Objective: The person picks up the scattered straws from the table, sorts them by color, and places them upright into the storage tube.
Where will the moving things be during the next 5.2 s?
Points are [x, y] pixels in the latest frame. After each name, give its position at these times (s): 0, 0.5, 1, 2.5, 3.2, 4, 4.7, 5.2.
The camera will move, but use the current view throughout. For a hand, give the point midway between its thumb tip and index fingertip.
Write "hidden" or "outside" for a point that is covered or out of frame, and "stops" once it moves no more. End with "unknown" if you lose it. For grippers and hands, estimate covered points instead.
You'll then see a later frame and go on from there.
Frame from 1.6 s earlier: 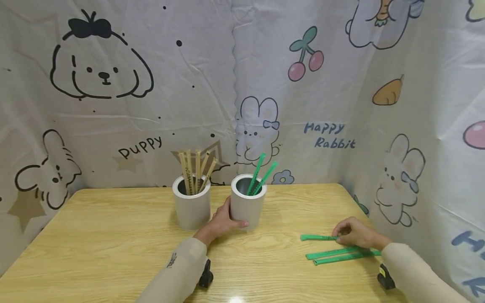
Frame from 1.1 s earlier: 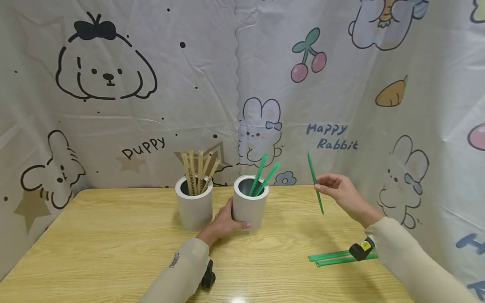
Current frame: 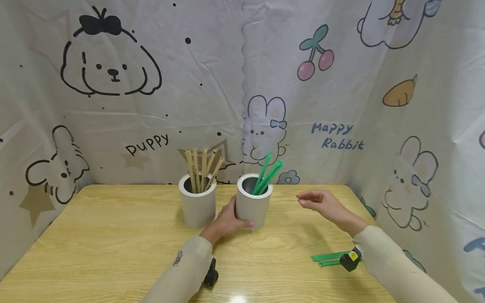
green wrapped straw: [343, 254] [343, 254] [348, 255] [297, 158] [268, 178] hidden hidden hidden
green wrapped straw: [337, 263] [337, 263] [337, 263] [337, 263] [337, 263] [337, 263] [337, 263] [359, 256]
right hand: [296, 197] [331, 230] [348, 247] [290, 162] [286, 192] [329, 227] [345, 254] [343, 255]

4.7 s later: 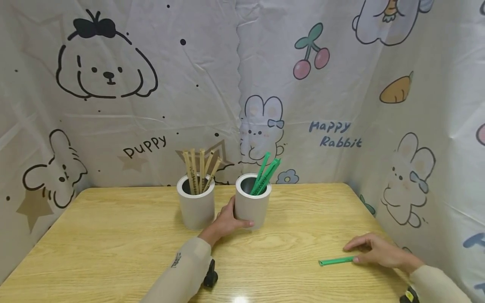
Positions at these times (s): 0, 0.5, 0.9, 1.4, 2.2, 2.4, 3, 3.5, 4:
green wrapped straw: [353, 259] [353, 254] [346, 247] [338, 213] [298, 162] [293, 154] [277, 168] [269, 175] [268, 177]
right hand: [345, 252] [343, 254] [340, 245] [330, 207] [299, 158] [296, 150] [277, 168] [268, 182] [267, 183]

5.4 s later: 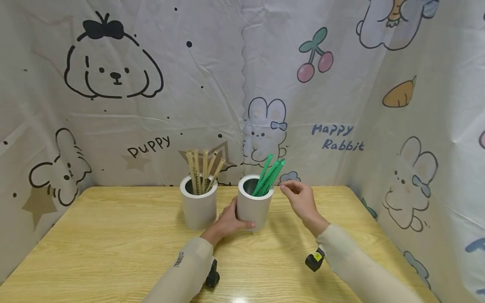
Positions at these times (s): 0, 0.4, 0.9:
right hand: [280, 185] [287, 190] [283, 201]

